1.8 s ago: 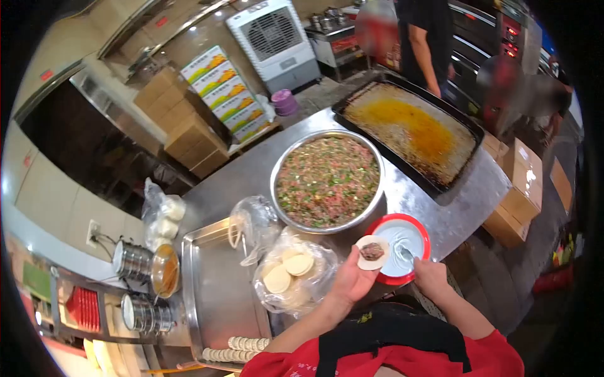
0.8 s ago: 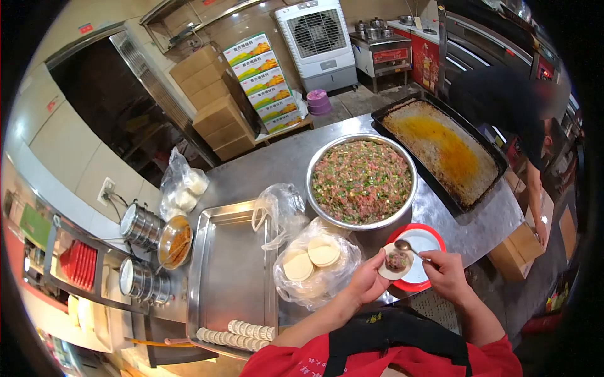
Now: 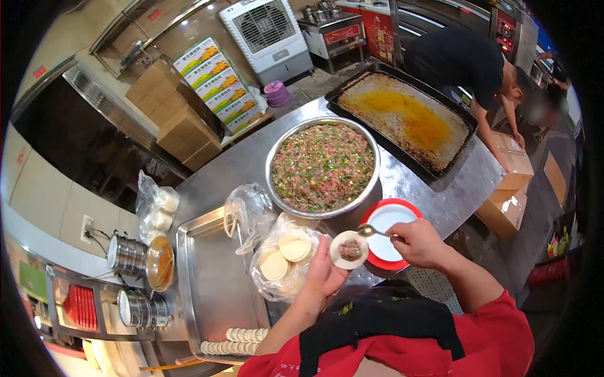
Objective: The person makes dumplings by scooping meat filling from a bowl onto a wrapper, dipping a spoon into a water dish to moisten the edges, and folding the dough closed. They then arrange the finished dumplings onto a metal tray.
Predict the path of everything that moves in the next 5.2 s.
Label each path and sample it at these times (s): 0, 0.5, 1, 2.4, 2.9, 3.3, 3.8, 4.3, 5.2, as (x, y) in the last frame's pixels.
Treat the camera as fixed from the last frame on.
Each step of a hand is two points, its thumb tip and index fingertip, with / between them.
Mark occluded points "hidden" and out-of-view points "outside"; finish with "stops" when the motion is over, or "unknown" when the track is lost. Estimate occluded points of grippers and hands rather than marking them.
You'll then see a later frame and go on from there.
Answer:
metal spoon: (381, 234) (350, 243) (317, 261) (344, 245) (346, 234) (329, 247) (326, 248) (334, 241) (328, 257)
dumpling wrapper with meat filling: (349, 250) (327, 234) (314, 248) (318, 259) (323, 258) (329, 255) (325, 258) (330, 255) (330, 262)
left hand: (322, 235)/(352, 233) (294, 229)/(327, 219) (296, 245)/(314, 237) (327, 271)/(319, 252) (328, 265)/(326, 253) (325, 263)/(323, 254) (323, 265)/(321, 257) stops
right hand: (394, 242)/(389, 238) (354, 246)/(357, 238) (324, 264)/(328, 259) (335, 266)/(340, 259) (334, 260)/(336, 253) (333, 260)/(330, 250) (333, 261)/(336, 253) (339, 256)/(345, 250) (336, 262)/(332, 254)

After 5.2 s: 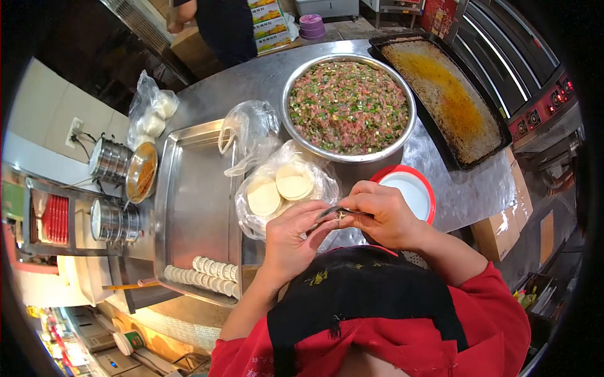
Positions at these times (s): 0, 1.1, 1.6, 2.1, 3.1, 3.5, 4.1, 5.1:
metal spoon: (340, 210) (336, 213) (331, 215) (326, 220) (315, 209) (306, 203) (294, 203) (296, 201)
dumpling wrapper with meat filling: (339, 218) (335, 221) (334, 220) (330, 226) (323, 219) (318, 221) (304, 223) (308, 221)
left hand: (331, 224)/(332, 211) (327, 226)/(327, 214) (326, 227)/(324, 216) (323, 227)/(321, 218) (315, 222)/(317, 212) (308, 218)/(308, 207) (296, 220)/(293, 209) (306, 229)/(313, 197)
right hand: (346, 220)/(345, 209) (339, 223)/(340, 210) (339, 223)/(338, 211) (336, 225)/(337, 218) (323, 218)/(318, 209) (316, 213)/(317, 207) (304, 216)/(306, 212) (310, 206)/(311, 198)

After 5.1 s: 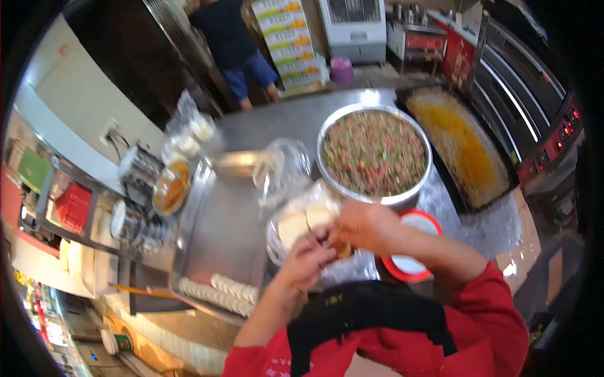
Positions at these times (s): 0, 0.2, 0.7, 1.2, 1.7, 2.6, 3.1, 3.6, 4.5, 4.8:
metal spoon: (330, 229) (357, 200) (313, 248) (318, 253) (268, 279) (278, 254) (301, 251) (353, 238) (372, 241) (375, 237)
dumpling wrapper with meat filling: (338, 247) (325, 238) (312, 243) (289, 258) (266, 270) (204, 278) (206, 277) (208, 278) stops
left hand: (335, 254)/(342, 228) (334, 248)/(330, 225) (327, 253)/(316, 227) (299, 262)/(287, 242) (273, 275)/(265, 258) (204, 278)/(207, 271) (204, 277)/(207, 270) (229, 254)/(225, 249) (298, 226)/(289, 212) (291, 228)/(286, 217)
right hand: (342, 234)/(343, 228) (349, 221)/(353, 214) (326, 245)/(324, 239) (316, 255)/(315, 247) (277, 269)/(270, 266) (282, 260)/(283, 255) (305, 258)/(307, 253) (356, 248)/(360, 244) (375, 249)/(378, 250) (376, 244)/(378, 242)

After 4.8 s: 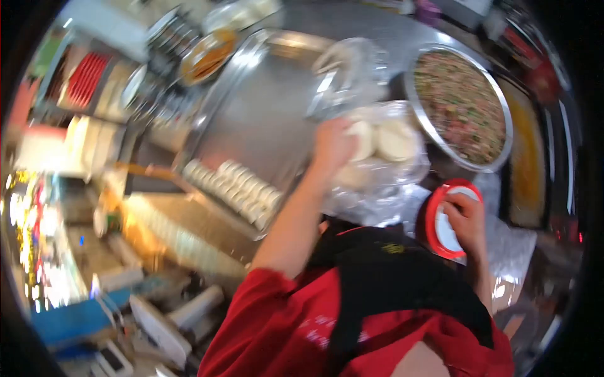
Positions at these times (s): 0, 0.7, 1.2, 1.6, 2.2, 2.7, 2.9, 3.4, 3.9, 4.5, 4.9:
metal spoon: (444, 195) (477, 139) (472, 138) (469, 155) (475, 131) (482, 155) (469, 176) (471, 203) (485, 231) (488, 241) (495, 221)
round dumpling wrapper: (360, 140) (413, 164) (424, 170) (424, 165) (451, 144) (448, 152) (450, 160) (453, 182) (454, 202) (459, 200) (461, 214)
left hand: (354, 137)/(352, 123) (416, 164)/(418, 145) (428, 167)/(431, 155) (425, 152)/(429, 151) (439, 119)/(458, 125) (435, 130)/(455, 136) (438, 138)/(458, 144) unknown
right hand: (443, 204)/(443, 202) (480, 156)/(482, 152) (475, 154)/(477, 151) (479, 166)/(481, 167) (486, 151)/(483, 144) (484, 188)/(490, 174) (468, 207)/(476, 193) (469, 230)/(476, 217) (490, 247)/(488, 241) (486, 259)/(488, 254) (494, 244)/(496, 235)

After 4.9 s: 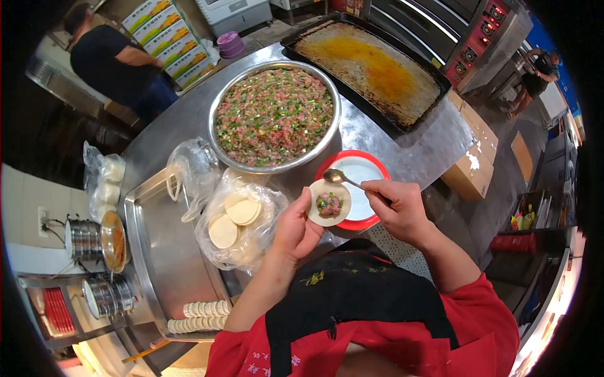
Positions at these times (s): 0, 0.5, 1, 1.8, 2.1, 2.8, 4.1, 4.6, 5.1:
metal spoon: (349, 182) (307, 218) (307, 215) (305, 232) (297, 223) (314, 186) (292, 200) (291, 199) (287, 203)
round dumpling wrapper: (328, 203) (309, 228) (304, 231) (296, 211) (289, 220) (282, 215) (288, 214) (291, 213) (287, 216)
left hand: (299, 186)/(326, 181) (268, 202)/(314, 205) (262, 205)/(308, 208) (258, 201)/(297, 195) (257, 204)/(283, 195) (287, 229)/(285, 215) (283, 219)/(284, 209) (285, 220)/(286, 212) (283, 223)/(282, 214)
right hand: (370, 197)/(364, 188) (333, 218)/(325, 214) (329, 213)/(325, 210) (320, 232)/(318, 223) (307, 228)/(308, 222) (310, 221)/(310, 211) (293, 216)/(303, 207) (295, 217)/(302, 206) (294, 219)/(297, 210)

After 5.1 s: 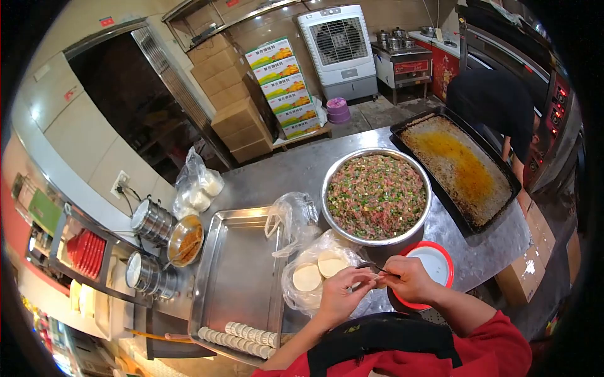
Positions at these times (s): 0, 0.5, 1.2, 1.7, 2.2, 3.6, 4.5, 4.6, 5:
metal spoon: (379, 270) (374, 273) (372, 278) (373, 275) (370, 273) (361, 277) (353, 283) (345, 290) (324, 312)
round dumpling wrapper: (377, 279) (376, 283) (375, 283) (377, 284) (376, 285) (369, 289) (346, 292) (339, 296) (329, 314)
left hand: (372, 283)/(374, 276) (372, 286)/(375, 278) (368, 284)/(368, 280) (368, 284)/(369, 276) (364, 284)/(366, 277) (359, 287)/(363, 281) (351, 298)/(345, 280) (346, 298)/(339, 282) (341, 311)/(336, 298)
right hand: (380, 283)/(385, 276) (378, 286)/(381, 280) (380, 283)/(382, 278) (377, 283)/(381, 278) (376, 280)/(376, 274) (370, 283)/(373, 280) (359, 289)/(361, 284) (352, 297)/(355, 291) (339, 306)/(337, 305)

